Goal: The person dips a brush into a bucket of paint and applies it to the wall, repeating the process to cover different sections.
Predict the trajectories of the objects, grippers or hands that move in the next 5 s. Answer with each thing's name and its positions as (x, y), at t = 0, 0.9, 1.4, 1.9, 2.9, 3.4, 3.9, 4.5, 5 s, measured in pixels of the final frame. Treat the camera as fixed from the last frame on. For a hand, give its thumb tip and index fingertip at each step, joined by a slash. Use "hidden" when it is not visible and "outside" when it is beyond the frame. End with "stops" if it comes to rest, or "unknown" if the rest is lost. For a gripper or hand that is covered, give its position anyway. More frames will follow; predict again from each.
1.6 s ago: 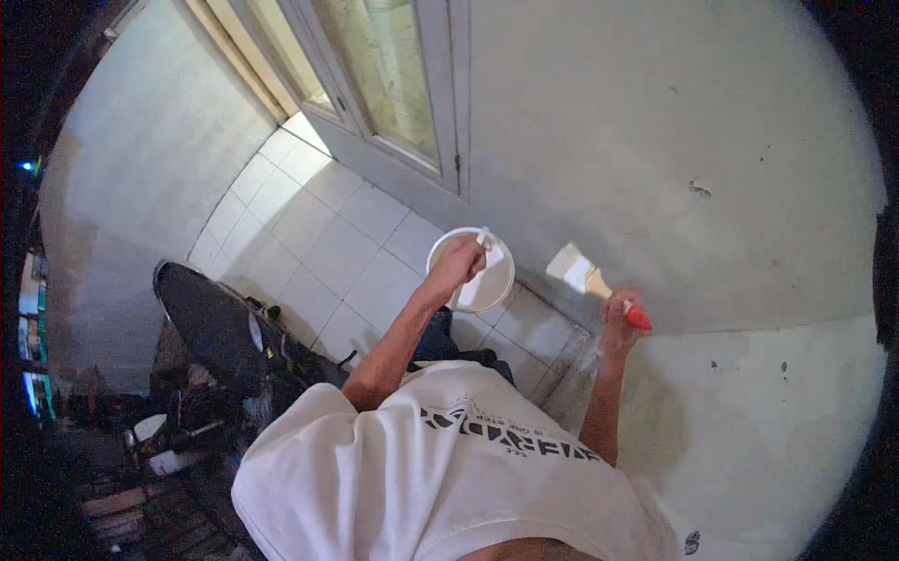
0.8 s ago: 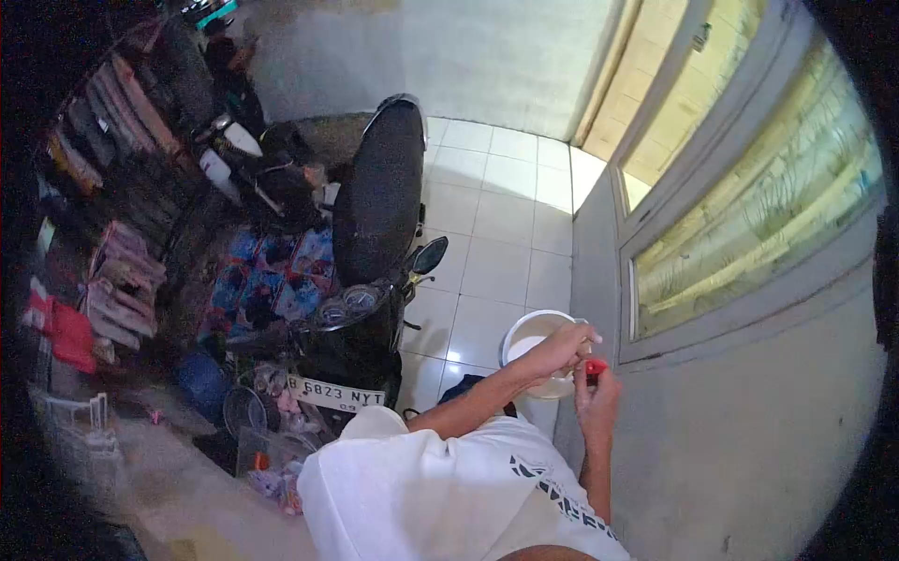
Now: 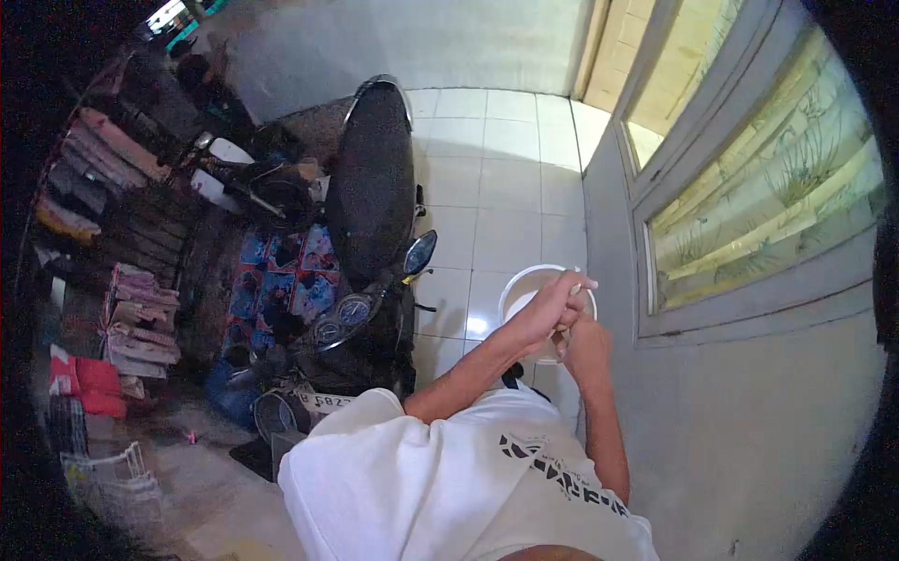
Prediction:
paint bucket: (545, 311) (586, 318) (584, 330) (576, 335) (563, 321) (528, 296) (532, 305) (541, 307) (547, 349)
paintbrush with red-tipped handle: (562, 334) (594, 358) (580, 378) (559, 384) (532, 391) (521, 390) (510, 374) (522, 391) hidden
left hand: (577, 276)/(596, 289) (604, 279)/(615, 305) (609, 275)/(620, 313) (617, 278)/(618, 322) (623, 269)/(614, 322) (613, 227)/(601, 291) (617, 234)/(606, 303) (610, 245)/(608, 309) (617, 258)/(614, 314)
right hand: (560, 333)/(565, 319) (598, 368)/(603, 363) (579, 399)/(582, 390) (543, 394)/(559, 399) (522, 403)/(519, 397) (505, 407)/(514, 402) (490, 392)/(499, 401) (502, 411)/(505, 397) unknown

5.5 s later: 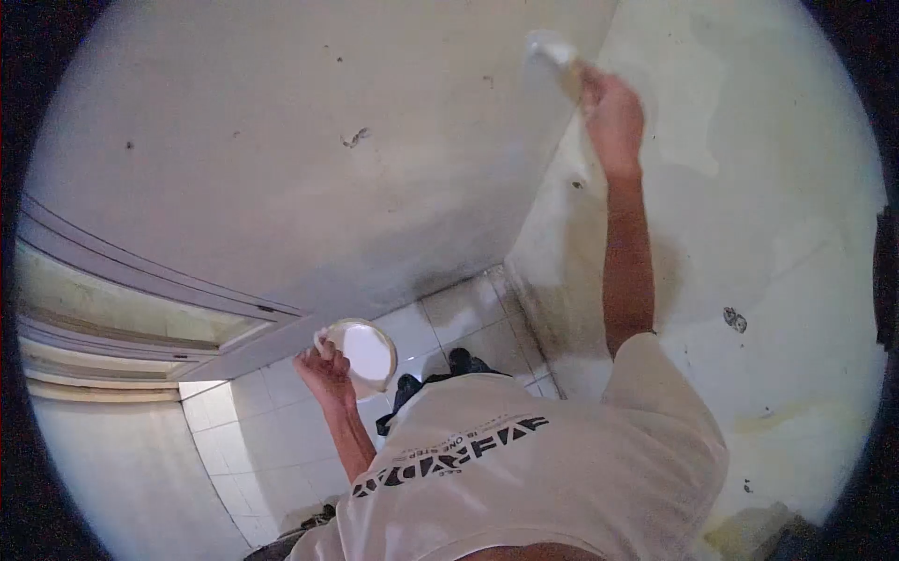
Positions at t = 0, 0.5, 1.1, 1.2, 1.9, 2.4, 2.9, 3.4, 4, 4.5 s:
paint bucket: (360, 358) (364, 342) (365, 336) (363, 337) (369, 338) (359, 338) (371, 333) (379, 346) (381, 337) (379, 348)
paintbrush with red-tipped handle: (570, 70) (520, 183) (533, 128) (519, 159) (561, 75) (526, 155) (514, 178) (526, 144) (497, 208) (567, 65)
left hand: (300, 348)/(323, 335) (305, 341)/(328, 329) (309, 336)/(329, 327) (309, 341)/(329, 330) (310, 339)/(320, 343) (312, 338)/(320, 344) (316, 333)/(331, 327) (328, 335)/(333, 343) (330, 333)/(347, 331) (336, 330)/(346, 337)
right hand: (588, 85)/(584, 68) (525, 196)/(523, 182) (533, 141)/(530, 124) (517, 174)/(516, 161) (569, 96)/(570, 76) (535, 161)/(533, 152) (511, 195)/(514, 177) (535, 153)/(533, 150) (499, 215)/(497, 209) (574, 83)/(573, 73)

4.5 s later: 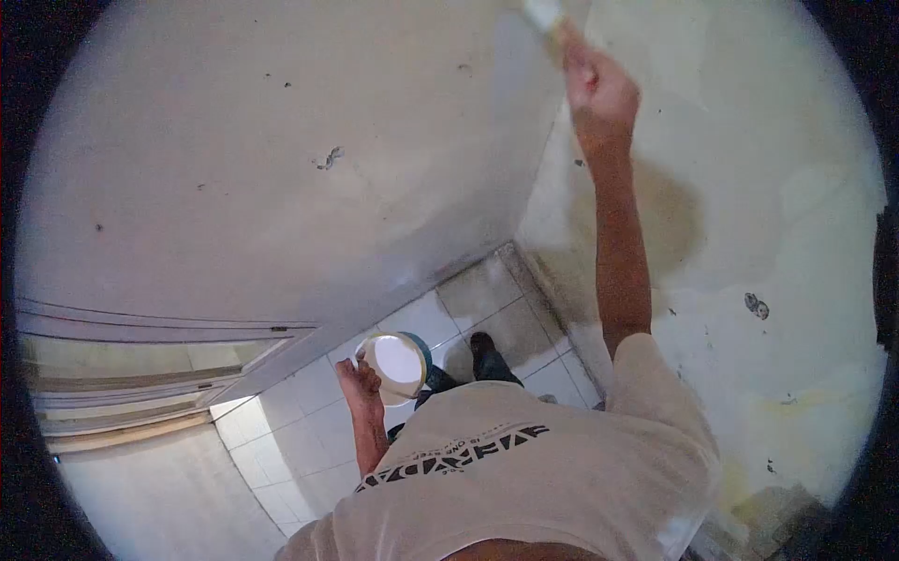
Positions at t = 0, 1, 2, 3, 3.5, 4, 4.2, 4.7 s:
paint bucket: (393, 367) (394, 371) (401, 376) (359, 404) (349, 419) (334, 423) (333, 419) (330, 434)
paintbrush with red-tipped handle: (559, 34) (585, 5) (550, 82) (409, 338) (372, 403) (379, 367) (384, 370) (396, 398)
left hand: (346, 356)/(357, 361) (344, 361)/(354, 360) (356, 376)/(368, 374) (326, 407)/(339, 406) (326, 410)/(339, 408) (309, 415)/(321, 408) (309, 409)/(321, 405) (291, 411)/(306, 413)
right hand: (572, 55)/(569, 42) (574, 24)/(577, 1) (557, 109)/(560, 87) (421, 340)/(420, 336) (371, 406)/(368, 398) (385, 351)/(385, 355) (393, 352)/(390, 358) (422, 406)/(422, 399)

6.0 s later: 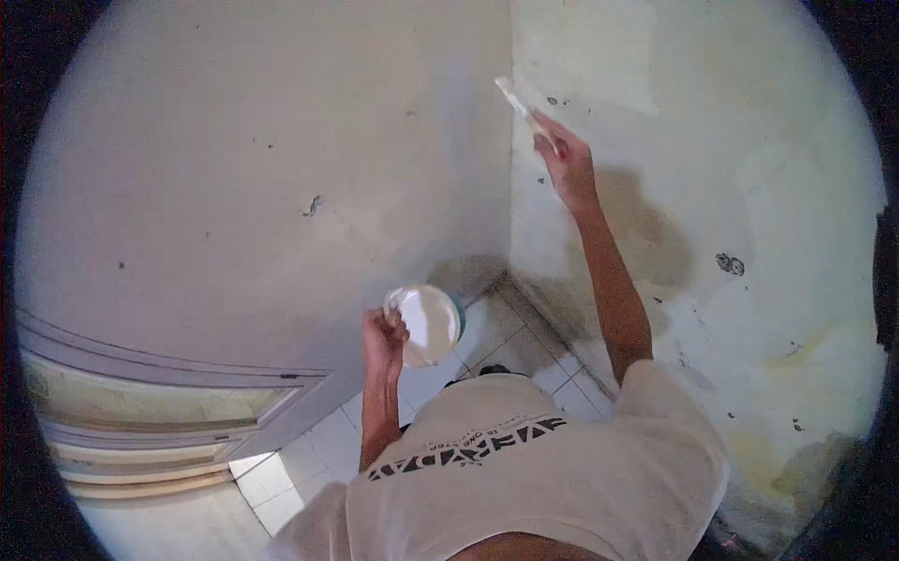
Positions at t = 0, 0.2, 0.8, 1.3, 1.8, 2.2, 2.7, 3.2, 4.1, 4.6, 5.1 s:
paint bucket: (424, 325) (369, 358) (378, 405) (396, 386) (408, 384) (406, 384) (409, 377) (414, 367) (411, 371) (401, 365) (411, 377)
paintbrush with red-tipped handle: (527, 114) (474, 71) (499, 48) (497, 201) (493, 159) (509, 192) (483, 169) outside (480, 96) (468, 221) (491, 71)
left hand: (378, 309)/(390, 310) (330, 346)/(342, 348) (336, 407)/(343, 411) (352, 392)/(367, 393) (352, 394)/(367, 388) (354, 387)/(360, 391) (359, 377)/(362, 387) (369, 369)/(373, 375) (374, 362)/(377, 368) (368, 356)/(374, 362) (372, 364)/(378, 371)
right hand: (539, 136)/(538, 114) (490, 94)/(487, 72) (499, 74)/(502, 56) (498, 208)/(496, 198) (497, 179)/(496, 157) (512, 214)/(514, 196) (491, 184)/(493, 184) (495, 10)/(496, 1) (490, 110)/(486, 95) (475, 229)/(473, 222) (494, 93)/(496, 73)

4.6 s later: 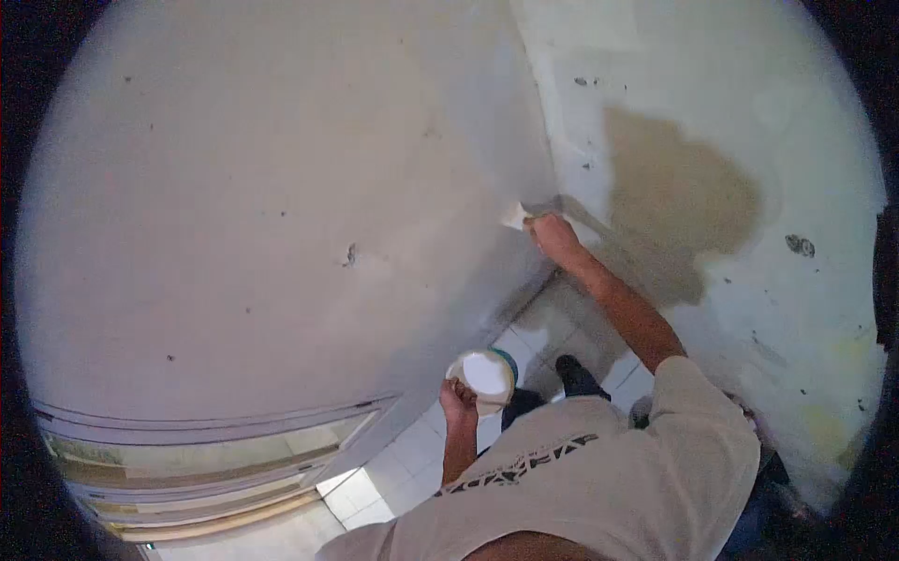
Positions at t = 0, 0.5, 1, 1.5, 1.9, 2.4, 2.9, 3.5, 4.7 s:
paint bucket: (482, 380) (494, 389) (501, 389) (513, 402) (492, 404) (484, 400) (480, 404) (491, 396) (495, 393)
paintbrush with red-tipped handle: (523, 220) (510, 61) (538, 44) (552, 221) (514, 355) (493, 388) (521, 375) (525, 369) (553, 141)
left hand: (447, 378)/(455, 383) (453, 385)/(460, 390) (463, 390)/(469, 394) (476, 398)/(482, 402) (457, 406)/(464, 407) (449, 396)/(467, 382) (453, 395)/(474, 381) (453, 392)/(479, 379) (453, 387)/(473, 377)
right hand: (531, 228)/(528, 221) (521, 86)/(516, 62) (557, 61)/(556, 53) (562, 226)/(557, 219) (533, 357)/(527, 347) (496, 392)/(495, 388) (539, 373)/(529, 368) (546, 363)/(539, 361) (569, 157)/(561, 159)

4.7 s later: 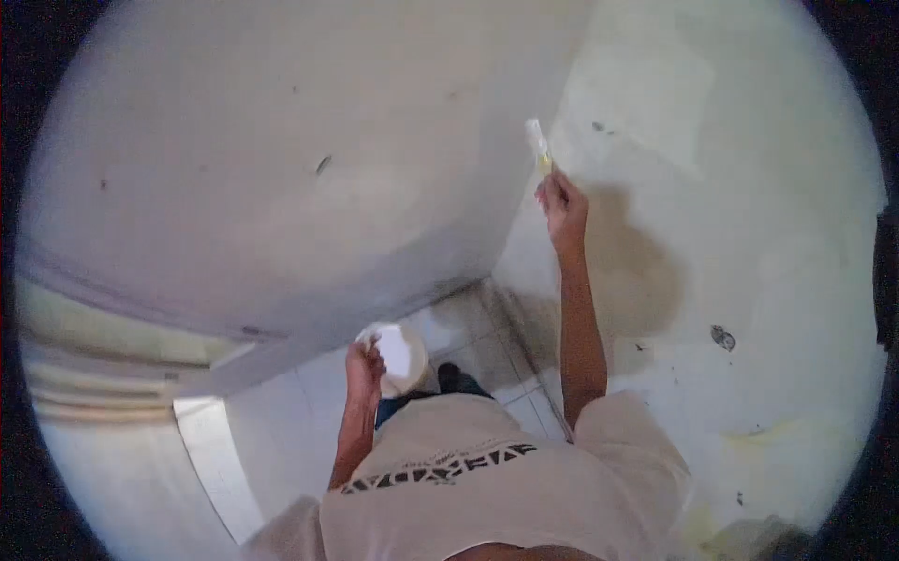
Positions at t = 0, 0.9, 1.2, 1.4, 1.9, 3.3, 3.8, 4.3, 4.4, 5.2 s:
paintbrush with red-tipped handle: (544, 157) (588, 82) (537, 182) (548, 181) (526, 207) (601, 68) (557, 92) (540, 160) (560, 102) (532, 163)
left hand: (356, 339)/(378, 336) (349, 342)/(369, 338) (354, 343)/(373, 338) (357, 352)/(374, 352) (353, 361)/(368, 358) (346, 338)/(349, 348) (351, 341)/(364, 341) (358, 355)/(369, 353) (357, 354)/(371, 351) (354, 343)/(368, 345)
right hand: (550, 176)/(542, 175) (595, 93)/(599, 96) (538, 189)/(549, 187) (547, 185)/(553, 179) (531, 205)/(536, 203) (609, 89)/(614, 79) (562, 110)/(564, 99) (540, 173)/(547, 167) (559, 123)/(567, 119) (528, 178)/(538, 170)

